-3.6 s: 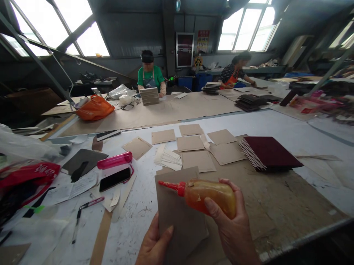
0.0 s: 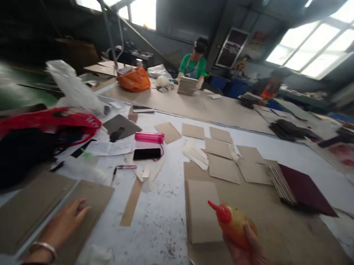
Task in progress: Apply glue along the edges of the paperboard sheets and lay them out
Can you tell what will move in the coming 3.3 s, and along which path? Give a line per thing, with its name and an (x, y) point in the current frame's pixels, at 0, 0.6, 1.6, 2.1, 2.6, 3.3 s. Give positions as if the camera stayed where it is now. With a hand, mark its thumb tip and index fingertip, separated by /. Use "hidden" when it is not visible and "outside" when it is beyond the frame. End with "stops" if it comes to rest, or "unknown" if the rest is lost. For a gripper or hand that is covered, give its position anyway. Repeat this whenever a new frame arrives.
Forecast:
glue squeeze bottle with red nozzle: hidden (305, 264) (301, 227) (307, 244) outside (304, 225)
grey-brown paperboard sheet: (80, 221) (118, 219) stops
grey-brown paperboard sheet: (205, 211) (204, 212) (207, 228) (199, 222) (197, 202) (200, 197)
left hand: (94, 206)/(91, 204) (202, 209)/(194, 206) (227, 235)/(198, 201) (215, 226)/(194, 194) (211, 205)/(195, 180) (209, 200)/(200, 183)

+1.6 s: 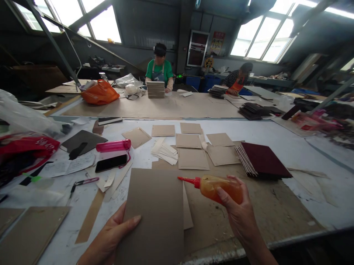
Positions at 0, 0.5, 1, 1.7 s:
glue squeeze bottle with red nozzle: (220, 189) (214, 202) (214, 219) (211, 186)
grey-brown paperboard sheet: (153, 217) (142, 213) (137, 194) (145, 189)
left hand: (142, 215)/(139, 193) (125, 209)/(130, 187) (121, 191)/(124, 172) (133, 188)/(134, 175)
right hand: (220, 187)/(229, 177) (213, 199)/(225, 184) (212, 216)/(225, 199) (221, 185)/(218, 179)

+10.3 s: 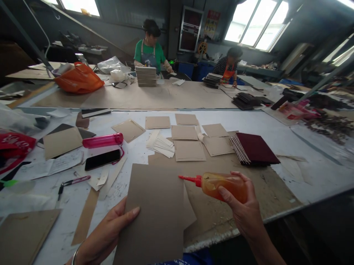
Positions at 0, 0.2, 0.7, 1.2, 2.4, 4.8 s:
glue squeeze bottle with red nozzle: (223, 187) (222, 195) (224, 219) (228, 226) (195, 192) hidden
grey-brown paperboard sheet: (153, 215) (149, 211) (142, 199) (142, 201) (162, 201) (228, 173)
left hand: (140, 208)/(146, 193) (137, 205)/(143, 186) (134, 190)/(138, 174) (134, 191)/(138, 173) (158, 208)/(160, 190) (231, 159)/(229, 159)
right hand: (222, 186)/(233, 173) (220, 193)/(232, 178) (222, 218)/(231, 197) (225, 224)/(235, 201) (195, 191)/(209, 179) unknown

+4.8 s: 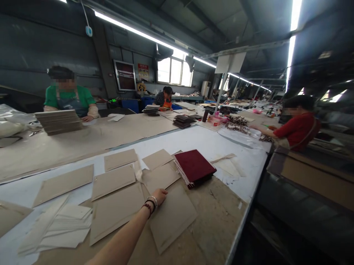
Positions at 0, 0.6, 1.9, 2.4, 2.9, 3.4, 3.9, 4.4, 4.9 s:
glue squeeze bottle with red nozzle: hidden outside (181, 222) (176, 215) (169, 204) outside outside outside outside
grey-brown paperboard sheet: (172, 215) (165, 218) stops
left hand: (171, 192)/(170, 193) outside unknown

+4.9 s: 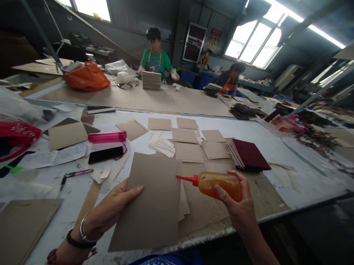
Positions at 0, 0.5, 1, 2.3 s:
glue squeeze bottle with red nozzle: (219, 186) (222, 207) (225, 209) (211, 190)
grey-brown paperboard sheet: (149, 201) (151, 189) (155, 186) (153, 162)
left hand: (144, 186)/(147, 173) (145, 175)/(147, 164) (149, 170)/(150, 159) (150, 170)/(141, 157)
right hand: (217, 186)/(229, 172) (221, 206)/(230, 188) (225, 205)/(229, 190) (212, 184)/(212, 175)

